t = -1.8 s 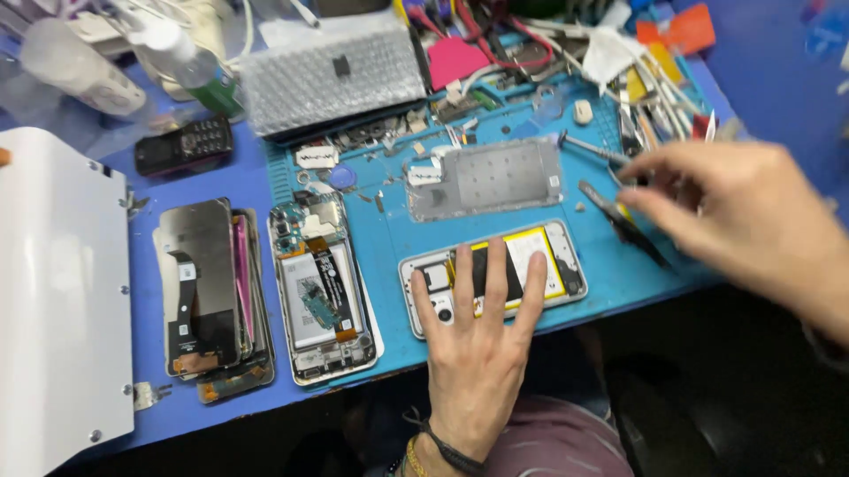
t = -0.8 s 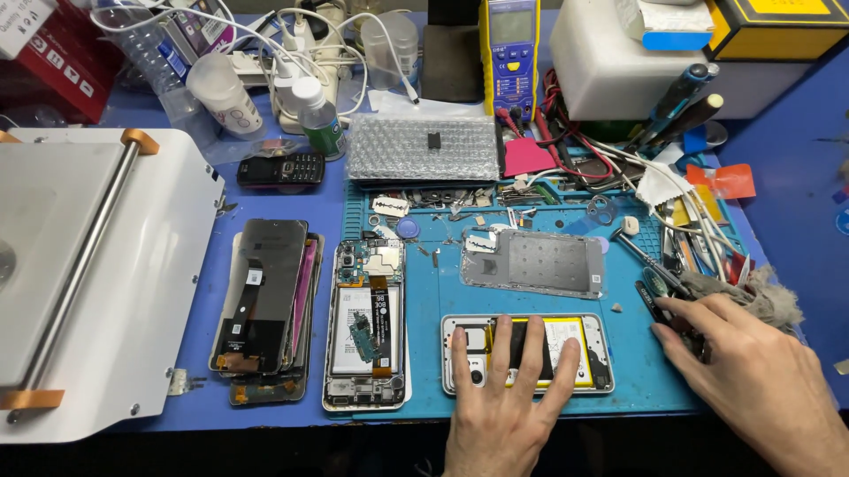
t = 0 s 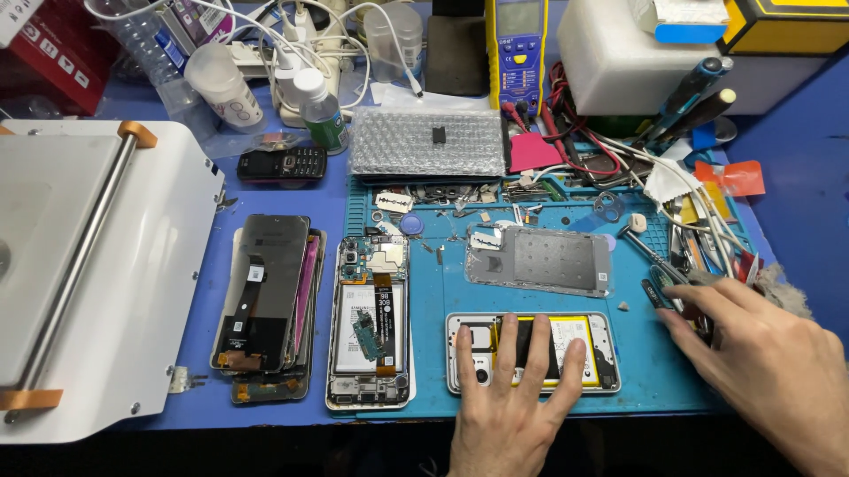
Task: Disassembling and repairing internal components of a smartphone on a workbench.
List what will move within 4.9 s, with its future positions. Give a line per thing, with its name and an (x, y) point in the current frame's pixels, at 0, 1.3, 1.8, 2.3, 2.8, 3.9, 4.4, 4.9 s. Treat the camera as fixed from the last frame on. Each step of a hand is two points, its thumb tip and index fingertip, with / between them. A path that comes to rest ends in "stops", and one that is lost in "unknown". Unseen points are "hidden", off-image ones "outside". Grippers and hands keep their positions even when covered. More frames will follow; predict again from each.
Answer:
grey phone back cover with black pad: (539, 258) (548, 263) (552, 264) (576, 259) (600, 258) (609, 287) (600, 294) (600, 294)
left hand: (549, 392)/(577, 347) (561, 395)/(584, 351) (560, 396)/(582, 351) (558, 401)/(583, 352) (550, 410)/(584, 350) (550, 404)/(576, 350) stops
right hand: (673, 323)/(682, 299) (585, 293)/(581, 230) (611, 263)/(600, 246) (626, 246)/(612, 231) (651, 248)/(640, 232) (653, 268)/(651, 244) (548, 208)/(547, 176) (429, 154)/(437, 137)

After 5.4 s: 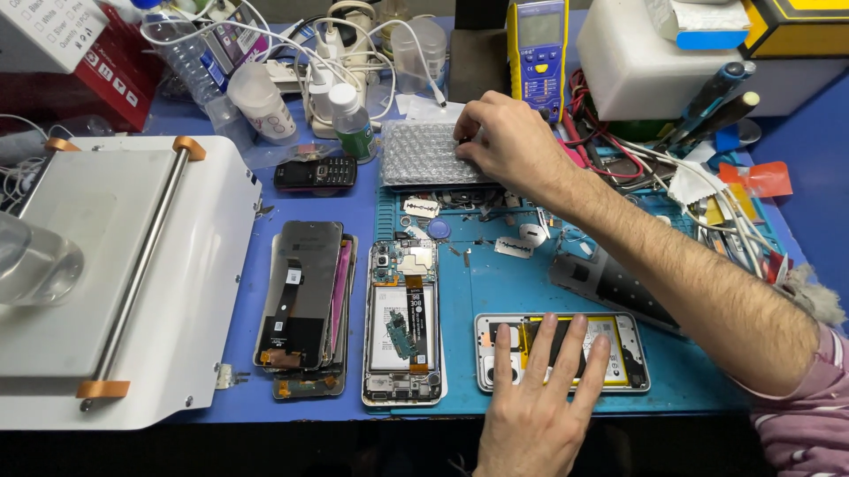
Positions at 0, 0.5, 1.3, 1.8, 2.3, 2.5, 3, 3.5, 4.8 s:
small black rectangular piece: hidden hidden hidden (517, 149) (573, 149) (570, 160) (577, 163) (653, 252) (493, 287)
left hand: (581, 396)/(604, 344) (580, 398)/(604, 342) (580, 399)/(605, 343) (579, 404)/(602, 344) (578, 407)/(604, 345) (574, 406)/(603, 346) (574, 407)/(603, 347) (602, 449)/(608, 353) (617, 415)/(599, 356)
right hand: (464, 152)/(471, 143) (467, 148)/(475, 139) (471, 142)/(480, 132) (519, 151)/(520, 142) (580, 151)/(587, 146) (577, 163)/(583, 156) (582, 165)/(586, 161) (665, 266)/(664, 254) (512, 290)/(509, 278)

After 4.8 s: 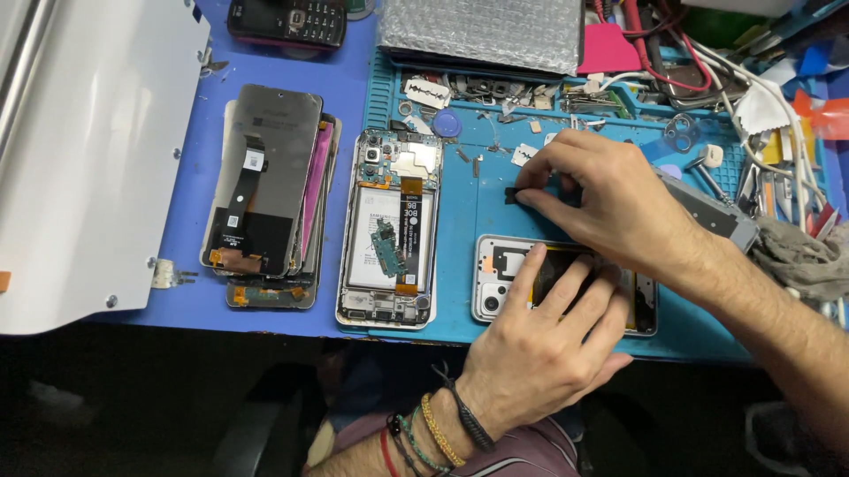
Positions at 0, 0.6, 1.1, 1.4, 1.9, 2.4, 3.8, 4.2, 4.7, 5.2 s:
white smartphone with exposed yellow-edged battery: (565, 285) (565, 285) (565, 285) (565, 285) (565, 285) (569, 284) (597, 228) outside (475, 1) (482, 4)
grey phone back cover with black pad: (690, 212) (690, 212) (671, 220) (684, 220) (749, 208) (764, 206) (763, 213) (772, 214) (762, 213) (760, 216)
left hand: (625, 351)/(622, 288) (630, 356)/(628, 290) (630, 361)/(630, 294) (629, 365)/(634, 296) (589, 326)/(574, 231) (588, 332)/(565, 252) (567, 290)/(647, 177) (469, 37)/outside (474, 67)/outside (507, 52)/outside
right hand: (529, 201)/(530, 186) (699, 211)/(721, 160) (686, 232)/(695, 176) (700, 224)/(703, 180) (751, 206)/(760, 178) (763, 205)/(770, 174) (752, 202)/(765, 170) (765, 210)/(772, 185) (754, 215)/(756, 192) (757, 213)/(762, 186)

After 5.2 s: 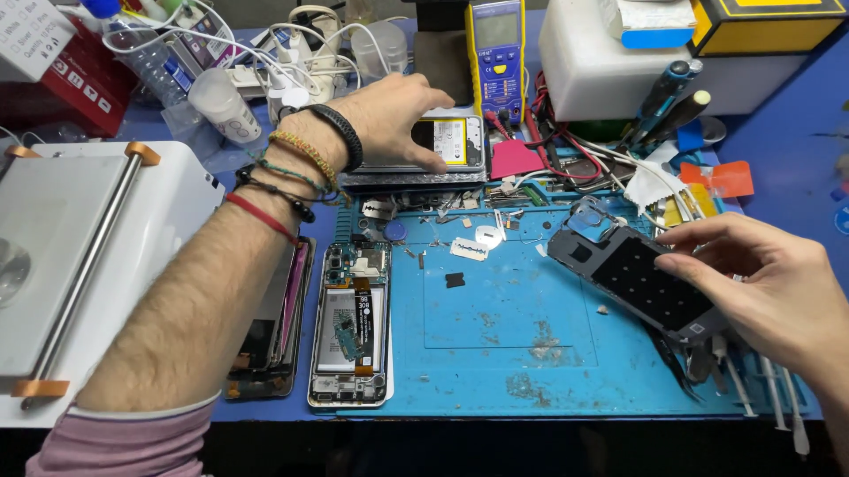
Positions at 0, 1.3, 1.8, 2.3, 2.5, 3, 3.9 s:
white smartphone with exposed yellow-edged battery: (417, 142) hidden hidden (402, 148) (402, 148) (416, 143) (628, 260)
grey phone back cover with black pad: (635, 274) (515, 352) (514, 364) (511, 351) (519, 346) (522, 353) (522, 356)
grey cleaning rag: hidden (659, 277) (701, 288) hidden hidden hidden hidden
left hand: (438, 172)/(445, 104) (566, 414)/(579, 364) (566, 395)/(570, 361) (557, 391)/(564, 355) (564, 427)/(570, 356) (573, 422)/(578, 365) (565, 407)/(537, 328)
right hand: (668, 267)/(666, 244) (719, 304)/(709, 302) (734, 285)/(726, 268) (630, 230)/(643, 187) (453, 167)/(439, 107) (422, 180)/(414, 111) (657, 320)/(615, 203)

